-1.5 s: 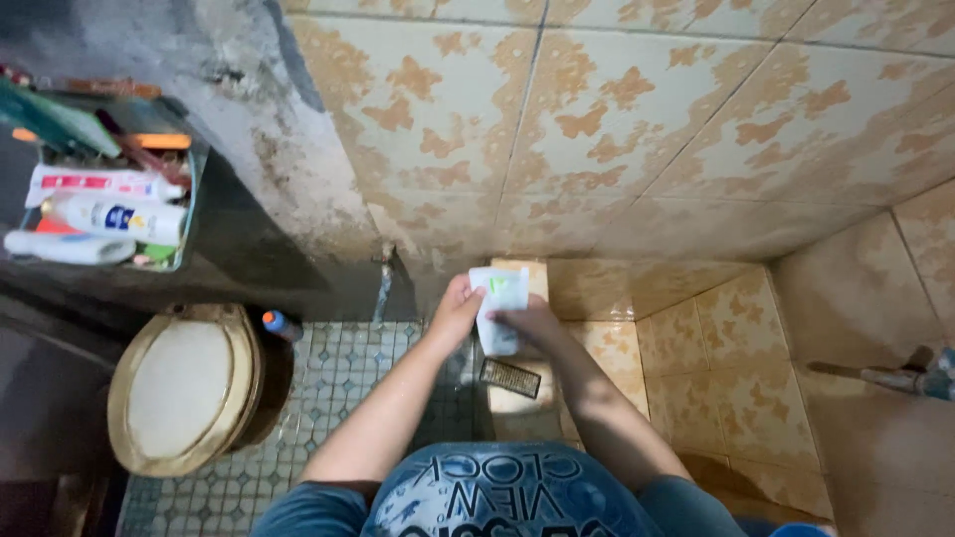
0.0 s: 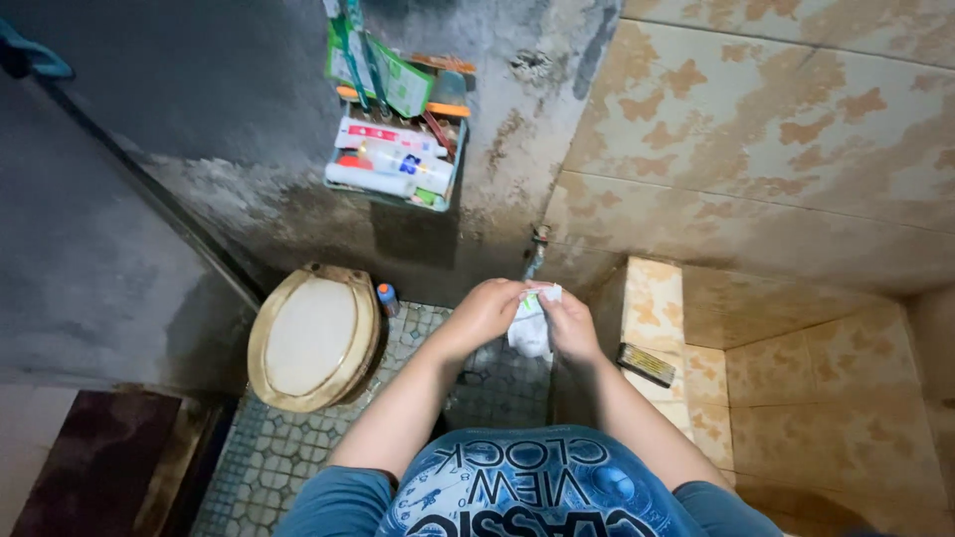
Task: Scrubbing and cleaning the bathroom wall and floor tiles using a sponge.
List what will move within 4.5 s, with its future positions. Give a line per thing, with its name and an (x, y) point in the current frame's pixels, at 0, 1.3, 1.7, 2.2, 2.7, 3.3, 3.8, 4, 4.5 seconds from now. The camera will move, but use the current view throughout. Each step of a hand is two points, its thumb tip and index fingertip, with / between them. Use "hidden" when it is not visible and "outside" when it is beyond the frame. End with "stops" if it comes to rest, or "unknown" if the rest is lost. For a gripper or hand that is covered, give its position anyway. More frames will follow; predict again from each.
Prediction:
white soap refill pouch: (533, 319) (350, 122) stops
black and yellow scrub brush: (646, 364) (646, 364) (646, 364) (646, 364) (633, 356) (622, 315) (587, 261) (539, 242) (552, 233)
left hand: (516, 299)/(529, 291) (367, 189)/(357, 177) (501, 306)/(502, 313) (527, 249)/(542, 246) (535, 251)/(538, 245) (524, 249)/(539, 255) (517, 242)/(540, 253) (513, 235)/(542, 246) (506, 237)/(534, 251)
right hand: (543, 295)/(528, 287) (522, 277)/(532, 291) (549, 268)/(541, 268) (524, 250)/(524, 231) (610, 354)/(629, 329) (620, 294)/(625, 295) (565, 250)/(583, 242) (543, 240)/(560, 228) (544, 233)/(559, 233)

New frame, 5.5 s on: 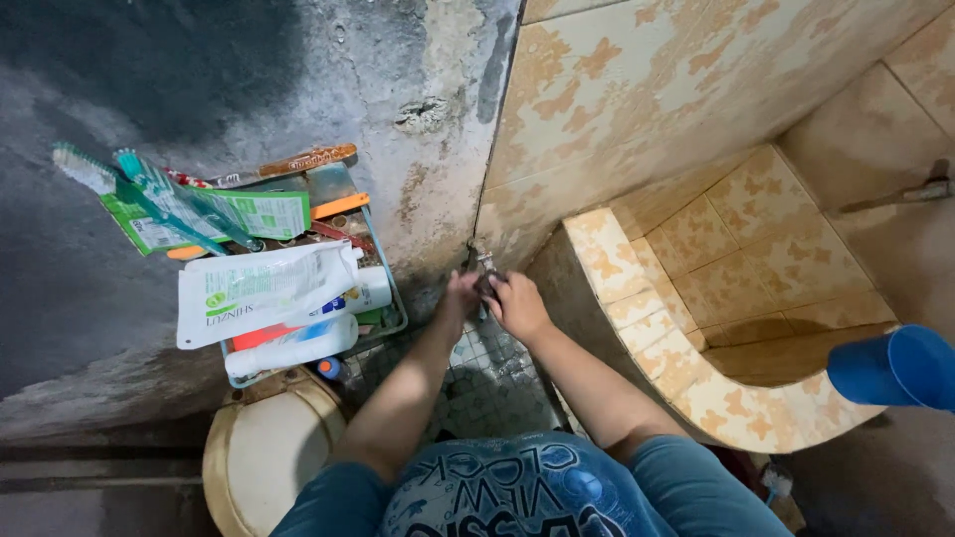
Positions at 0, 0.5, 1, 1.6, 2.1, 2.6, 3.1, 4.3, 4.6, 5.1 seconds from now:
black and yellow scrub brush: (488, 288) (514, 328) (479, 357) (510, 344) (492, 340) (468, 335) (504, 324) (527, 343) (522, 342) (487, 369)
left hand: (453, 271)/(477, 280) (498, 245)/(483, 257) (475, 326)/(483, 327) (518, 323)/(514, 334) (492, 320)/(505, 333) (475, 325)/(480, 329) (509, 304)/(509, 310) (520, 309)/(515, 314) (498, 319)/(497, 319) (463, 345)/(478, 348)
right hand: (486, 299)/(492, 283) (517, 309)/(506, 314) (473, 329)/(462, 336) (518, 323)/(515, 320) (491, 325)/(487, 322) (483, 317)/(479, 316) (531, 315)/(519, 315) (532, 243)/(519, 251) (544, 305)/(531, 314) (489, 339)/(499, 351)

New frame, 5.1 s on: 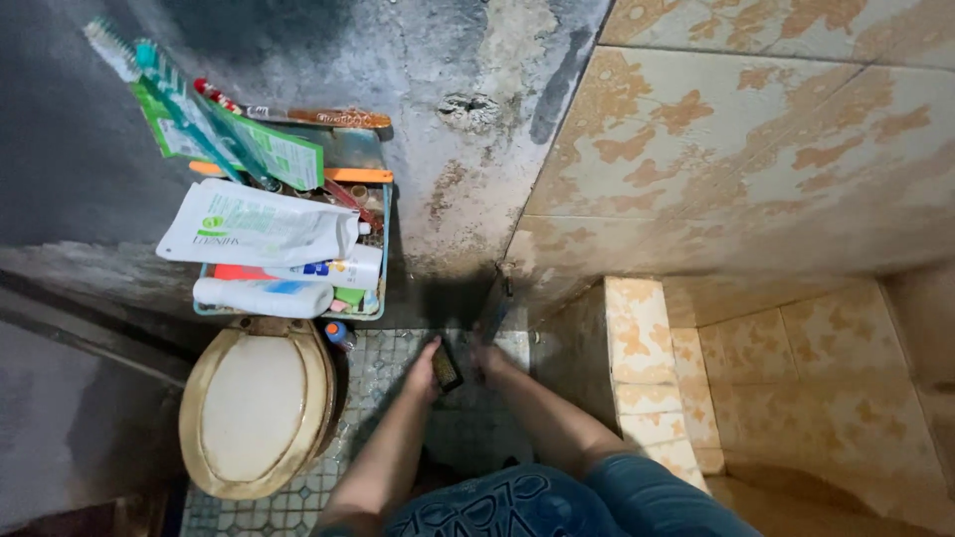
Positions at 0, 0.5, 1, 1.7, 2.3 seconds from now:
black and yellow scrub brush: (445, 367) (462, 341) (483, 343) (496, 346) (600, 323)
left hand: (438, 336)/(452, 346) (464, 310)/(476, 319) (473, 313)/(486, 324) (504, 331)/(501, 347) (498, 319)/(496, 334)
right hand: (468, 343)/(472, 358) (476, 330)/(476, 335) (488, 325)/(473, 332) (507, 326)/(496, 325) (597, 331)/(606, 325)

